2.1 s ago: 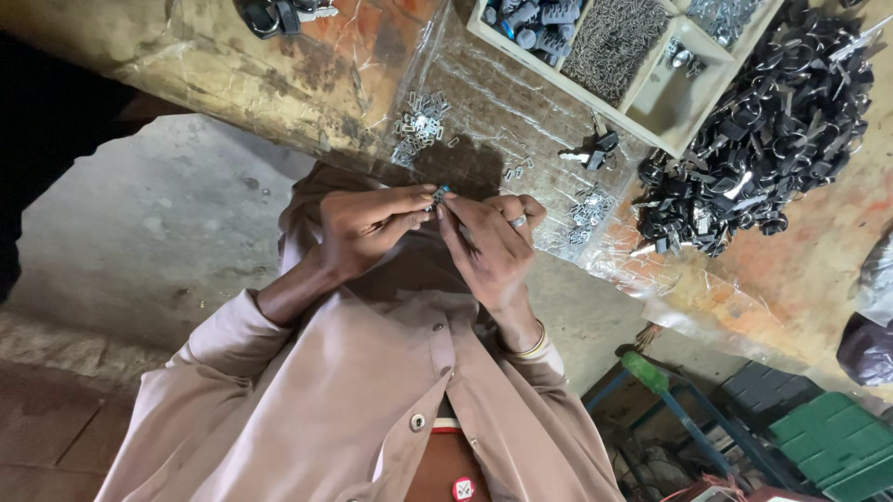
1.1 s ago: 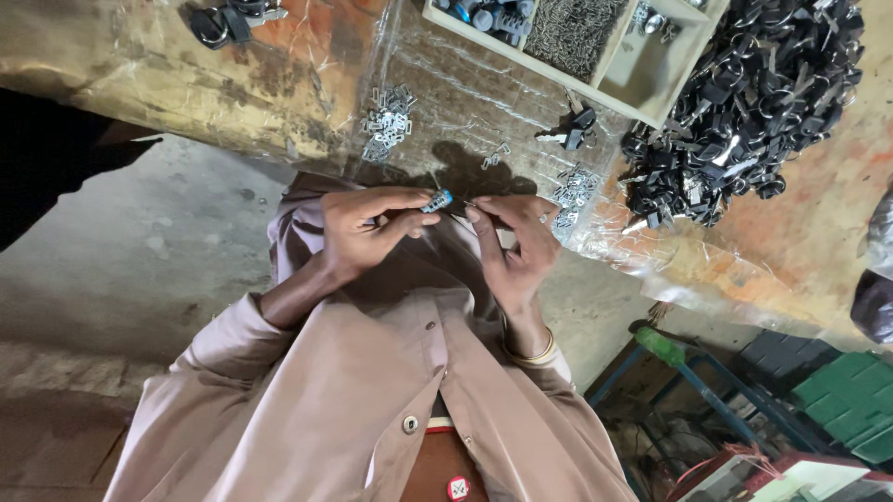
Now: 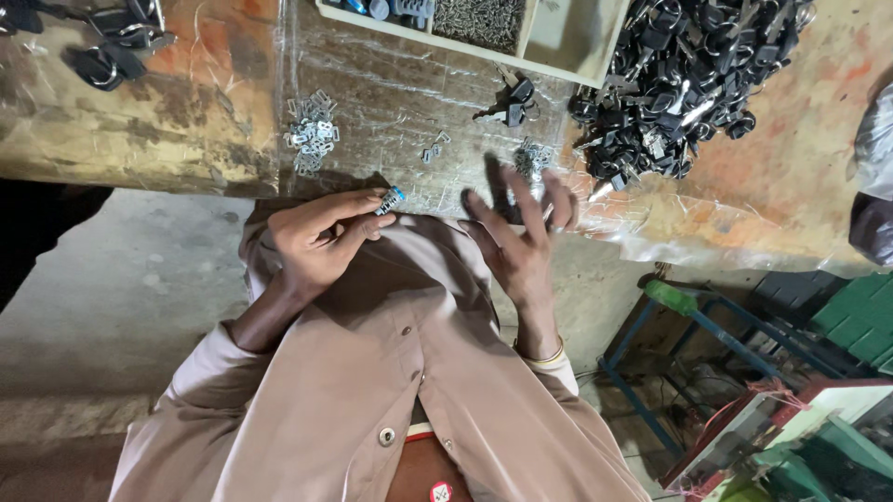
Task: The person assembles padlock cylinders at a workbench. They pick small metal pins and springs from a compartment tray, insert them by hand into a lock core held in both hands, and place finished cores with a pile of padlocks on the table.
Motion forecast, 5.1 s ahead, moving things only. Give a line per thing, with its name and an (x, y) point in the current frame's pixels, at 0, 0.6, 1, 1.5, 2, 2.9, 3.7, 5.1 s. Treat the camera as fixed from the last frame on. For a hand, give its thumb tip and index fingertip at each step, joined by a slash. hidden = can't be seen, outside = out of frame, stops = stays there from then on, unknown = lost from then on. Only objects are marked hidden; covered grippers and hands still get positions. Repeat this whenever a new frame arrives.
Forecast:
blue-capped lock core: (389, 201) (342, 205) (336, 208) (330, 206) (309, 201) (325, 206) (282, 190) (286, 203)
black-headed keys on a ring: (512, 102) (512, 102) (512, 102) (512, 102) (512, 102) (512, 102) (471, 72) (352, 209)
left hand: (378, 216)/(373, 199) (333, 222)/(323, 199) (326, 223)/(318, 205) (317, 222)/(311, 201) (304, 222)/(289, 199) (303, 234)/(302, 224) (267, 209)/(261, 180) (280, 213)/(260, 196)
right hand: (466, 224)/(474, 202) (353, 221)/(354, 199) (365, 220)/(356, 198) (366, 229)/(367, 226) (325, 225)/(316, 217) (327, 234)/(338, 178) (439, 96)/(457, 59) (312, 214)/(344, 209)

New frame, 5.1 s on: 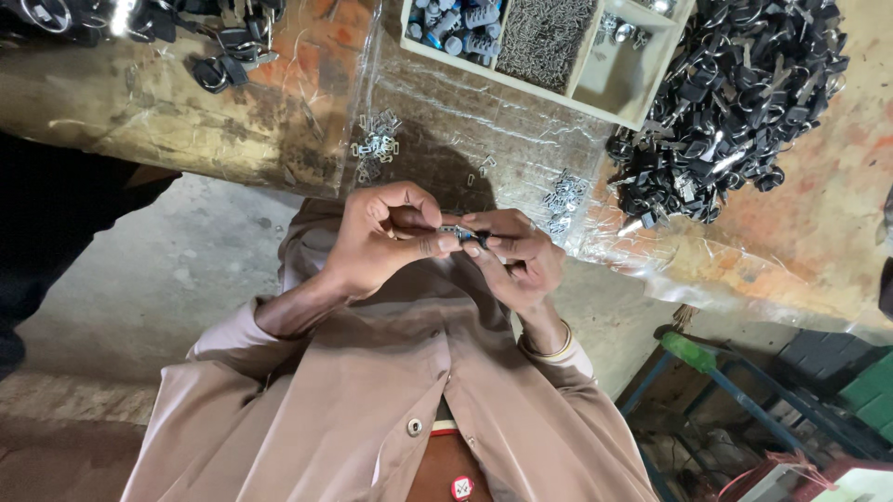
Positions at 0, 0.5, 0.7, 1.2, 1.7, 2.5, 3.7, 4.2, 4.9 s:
blue-capped lock core: (455, 233) (451, 235) (443, 227) (439, 254) hidden hidden hidden hidden hidden
black-headed keys on a ring: (486, 241) (492, 234) (503, 236) hidden hidden hidden hidden hidden hidden
left hand: (447, 239)/(434, 225) (442, 235)/(388, 217) (433, 227)/(379, 211) (430, 263)/(381, 246) (417, 274)/(409, 258) (473, 84)/(476, 54) (520, 52)/(529, 24) (519, 47)/(527, 19) (515, 54)/(521, 27)
right hand: (472, 243)/(499, 242) (486, 235)/(502, 229) (497, 239)/(509, 228) (489, 273)/(466, 255) outside (667, 191)/(681, 184) (562, 48)/(566, 32) (565, 26)/(571, 17) (543, 49)/(548, 27)

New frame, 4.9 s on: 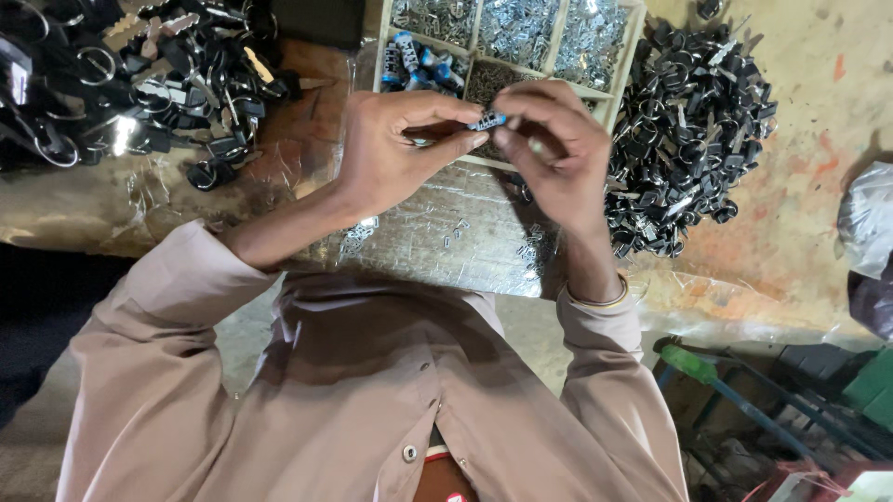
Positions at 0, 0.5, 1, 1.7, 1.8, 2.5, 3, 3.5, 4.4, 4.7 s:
blue-capped lock core: (487, 123) (498, 106) (492, 109) (482, 111) (480, 111) (486, 101) (472, 107) (474, 108) (467, 108) (474, 105)
blue-capped lock core: hidden (428, 133) (422, 130) (420, 128) (418, 128) (410, 120) (406, 123) (404, 121) (399, 124) (397, 121)
left hand: (474, 135)/(475, 110) (487, 123)/(486, 96) (485, 123)/(486, 95) (479, 123)/(478, 99) (478, 122)/(475, 100) (469, 110)/(469, 93) (465, 114)/(467, 95) (464, 116)/(467, 94) (456, 117)/(458, 96) (454, 114)/(458, 96)
right hand: (502, 127)/(503, 107) (524, 102)/(530, 96) (513, 113)/(516, 98) (497, 117)/(498, 99) (494, 119)/(495, 101) (515, 87)/(524, 84) (486, 107)/(487, 92) (492, 108)/(489, 93) (484, 107)/(484, 91) (495, 102)/(489, 90)

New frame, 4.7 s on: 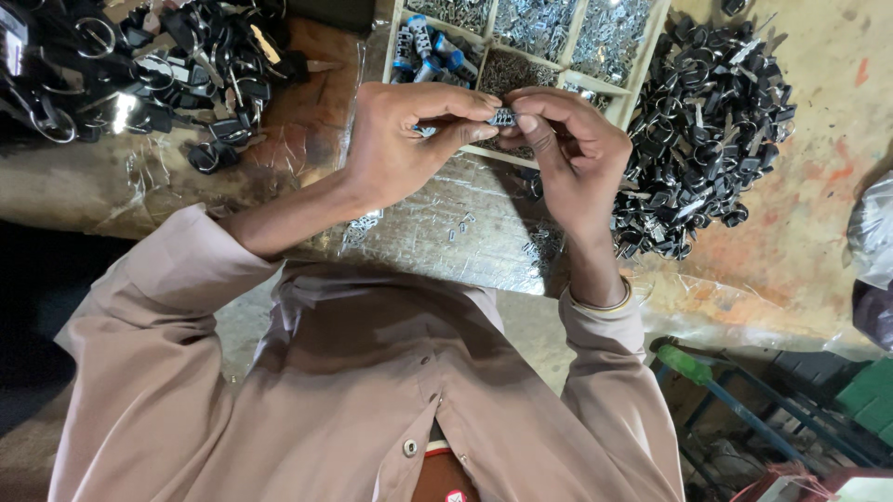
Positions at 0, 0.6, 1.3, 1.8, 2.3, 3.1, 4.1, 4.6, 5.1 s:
blue-capped lock core: (502, 117) (507, 115) (375, 214) (365, 276) (409, 277) (382, 272) (426, 285) (440, 296) (434, 290)
left hand: (482, 125)/(488, 108) (491, 123)/(491, 105) (361, 226)/(345, 210) (360, 290)/(349, 270) (400, 289)/(396, 273) (372, 286)/(368, 271) (414, 298)/(414, 284) (429, 308)/(426, 295) (420, 301)/(421, 285)
right hand: (524, 115)/(519, 103) (558, 179)/(569, 172) (482, 246)/(494, 236) (419, 301)/(423, 282) (446, 291)/(443, 286) (413, 266)/(412, 238) (437, 297)/(451, 289) (489, 300)/(508, 279) (459, 307)/(463, 302)

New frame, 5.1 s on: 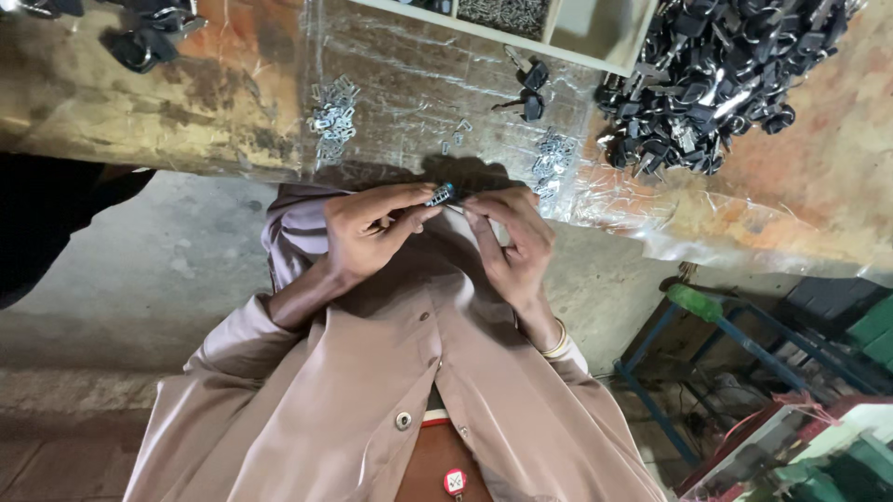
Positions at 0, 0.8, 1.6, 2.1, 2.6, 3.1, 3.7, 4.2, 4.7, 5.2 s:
blue-capped lock core: (440, 195) (440, 195) (415, 182) (414, 177) (356, 168) (336, 163) (368, 162) (316, 157) (321, 157) (375, 168)
left hand: (424, 210)/(424, 190) (418, 211)/(424, 201) (401, 198)/(400, 182) (402, 194)/(399, 173) (346, 189)/(337, 170) (331, 188)/(318, 167) (353, 188)/(351, 164) (308, 184)/(296, 162) (317, 182)/(302, 160) (368, 187)/(357, 164)
right hand: (470, 215)/(474, 205) (445, 215)/(459, 194) (475, 214)/(507, 176) (435, 199)/(436, 190) (375, 187)/(382, 157) (381, 199)/(383, 187) (373, 185)/(376, 154) (354, 147)/(359, 110) (351, 160)/(364, 111) (421, 186)/(411, 173)

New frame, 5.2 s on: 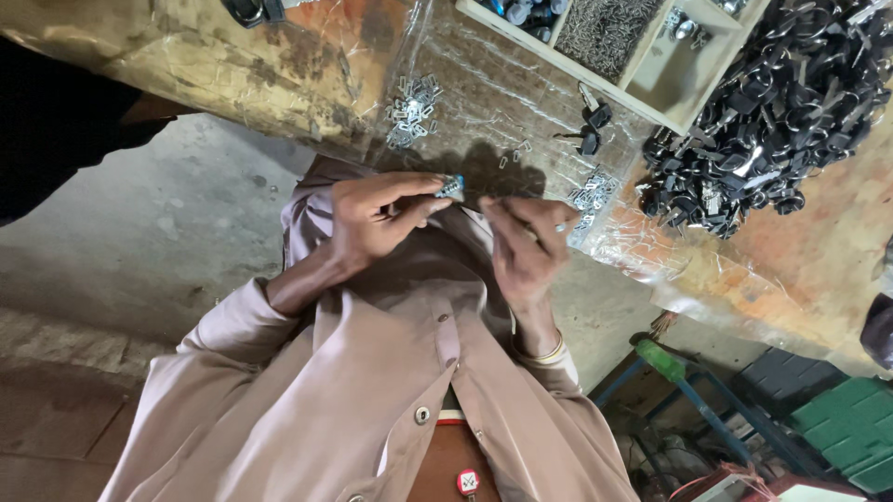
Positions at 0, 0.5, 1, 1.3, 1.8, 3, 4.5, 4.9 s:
blue-capped lock core: (449, 187) (463, 192) (464, 236) (473, 223) (470, 208) hidden hidden hidden
black-headed keys on a ring: (592, 127) (592, 127) (592, 127) (593, 149) (544, 217) hidden hidden hidden
blue-capped lock core: hidden hidden hidden hidden hidden hidden (577, 26) (596, 29)
left hand: (437, 202)/(436, 180) (438, 207)/(447, 188) (455, 241)/(467, 226) (466, 231)/(476, 210) (459, 207)/(476, 192) (477, 228)/(476, 204) (575, 44)/(579, 12) (583, 38)/(604, 5)
right hand: (487, 212)/(487, 200) (460, 212)/(479, 201) (515, 206)/(527, 189) (586, 175)/(589, 153) (533, 228)/(547, 205) unknown

